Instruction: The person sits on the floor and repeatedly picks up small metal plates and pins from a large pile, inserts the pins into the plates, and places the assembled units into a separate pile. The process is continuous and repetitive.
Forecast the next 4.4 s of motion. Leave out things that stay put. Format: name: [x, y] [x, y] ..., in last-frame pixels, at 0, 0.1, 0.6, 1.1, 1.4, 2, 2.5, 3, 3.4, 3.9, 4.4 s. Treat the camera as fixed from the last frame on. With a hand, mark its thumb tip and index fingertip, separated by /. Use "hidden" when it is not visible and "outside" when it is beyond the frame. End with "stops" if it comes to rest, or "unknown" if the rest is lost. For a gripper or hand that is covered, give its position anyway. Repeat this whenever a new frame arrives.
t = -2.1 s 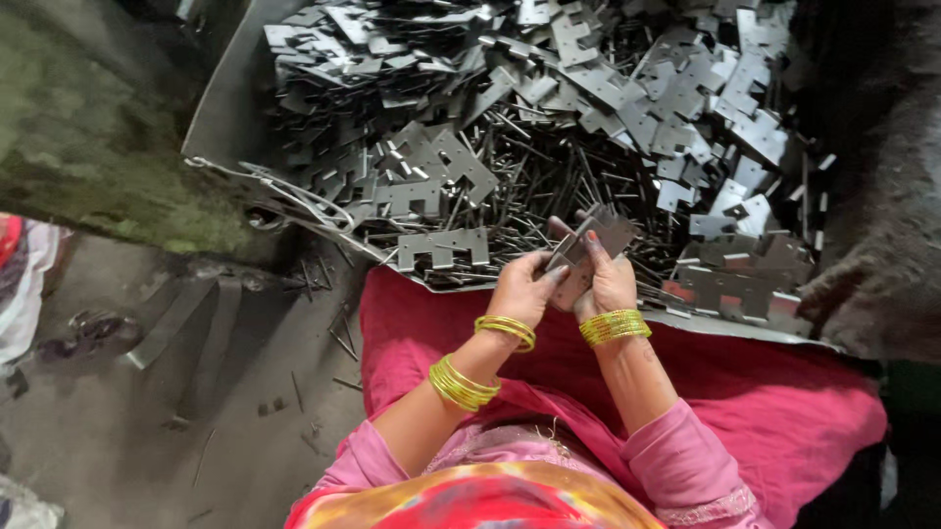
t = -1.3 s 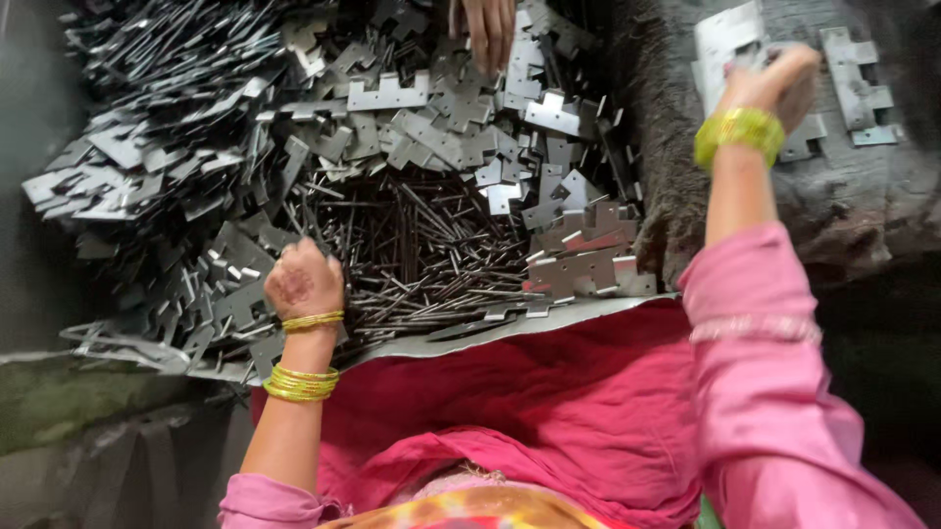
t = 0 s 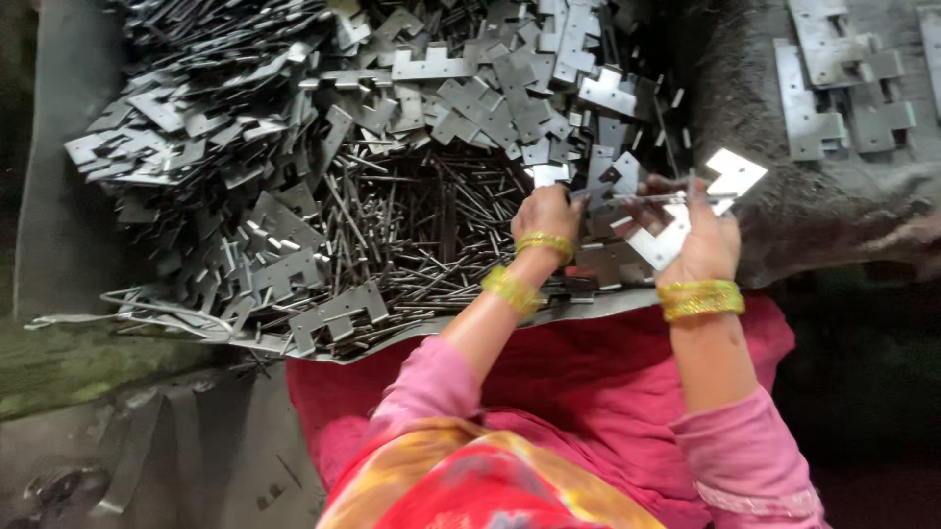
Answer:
notched metal hinge plate: [697, 209] [706, 232] [512, 260] [490, 283] [490, 255] [491, 297] outside [796, 22] stops
notched metal hinge plate: [591, 195] [589, 191] [384, 235] [505, 244] [502, 242] [495, 277] outside hidden hidden hidden hidden
notched metal hinge plate: [338, 316] [338, 316] [338, 316] [338, 316] [338, 316] [355, 294] [370, 274] [495, 266] [493, 213] [855, 164] [503, 266]
notched metal hinge plate: hidden hidden hidden hidden hidden hidden hidden hidden hidden [564, 177] [427, 215]
thin metal pin: [662, 197] [666, 225] [502, 257] hidden hidden hidden hidden hidden hidden hidden hidden
thin metal pin: hidden hidden hidden hidden hidden hidden hidden hidden hidden [776, 113] [499, 266]
left hand: [579, 197]/[560, 199] [582, 195]/[565, 198] [354, 211]/[347, 206] [513, 224]/[509, 206] [467, 232]/[448, 211] [352, 289]/[342, 280] [347, 267]/[333, 247] [481, 280]/[470, 266] [403, 269]/[396, 256] [550, 215]/[534, 215] [411, 223]/[410, 211]
right hand: [690, 183]/[673, 178] [709, 202]/[687, 199] [507, 239]/[501, 226] [541, 219]/[486, 225] [494, 237]/[490, 225] [514, 300]/[519, 283] [820, 8]/[884, 0] [513, 210]/[495, 197] [515, 205]/[521, 208] [869, 112]/[873, 111] [514, 229]/[499, 224]

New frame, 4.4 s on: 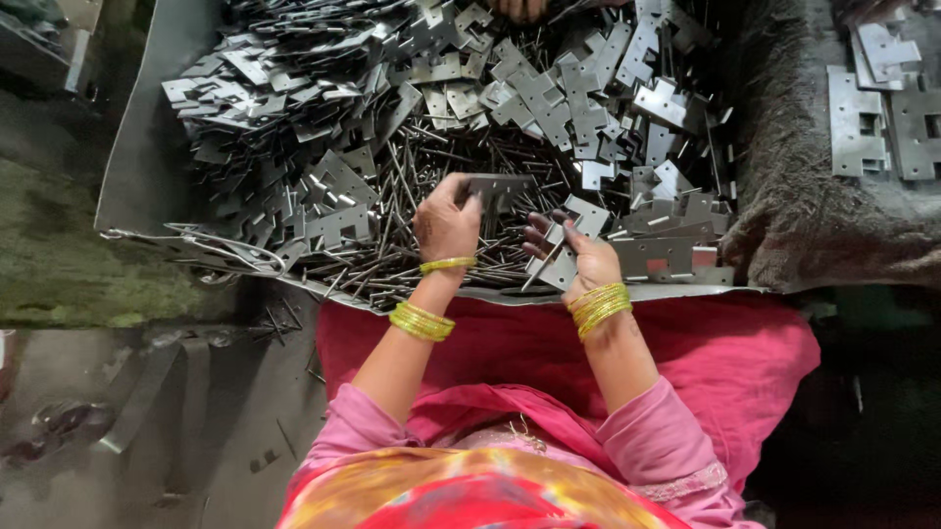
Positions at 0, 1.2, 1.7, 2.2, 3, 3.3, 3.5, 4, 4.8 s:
notched metal hinge plate: [568, 242] [564, 228] outside [924, 50] [924, 50] hidden hidden hidden hidden
notched metal hinge plate: [497, 191] [567, 227] outside hidden hidden hidden hidden hidden hidden
notched metal hinge plate: [338, 226] hidden [423, 180] [578, 225] [520, 210] [704, 122] [889, 134] [626, 238] [570, 238]
notched metal hinge plate: hidden hidden hidden hidden hidden hidden [592, 227] [545, 225] [568, 224]
thin metal pin: hidden hidden hidden hidden hidden [641, 145] [790, 144] [608, 246] hidden
left hand: [481, 197]/[481, 186] [400, 216]/[369, 224] [394, 198]/[393, 181] [550, 206]/[556, 193] [479, 199]/[476, 184] [626, 258]/[610, 244] [581, 238]/[586, 225] [525, 249]/[507, 229] [547, 244]/[540, 227]
right hand: [571, 221]/[556, 215] [574, 252]/[579, 243] [915, 72]/outside [563, 262]/[549, 228] [541, 217]/[545, 219] [708, 126]/[729, 130] [855, 123]/[849, 110] [626, 212]/[621, 204] [592, 215]/[574, 207]

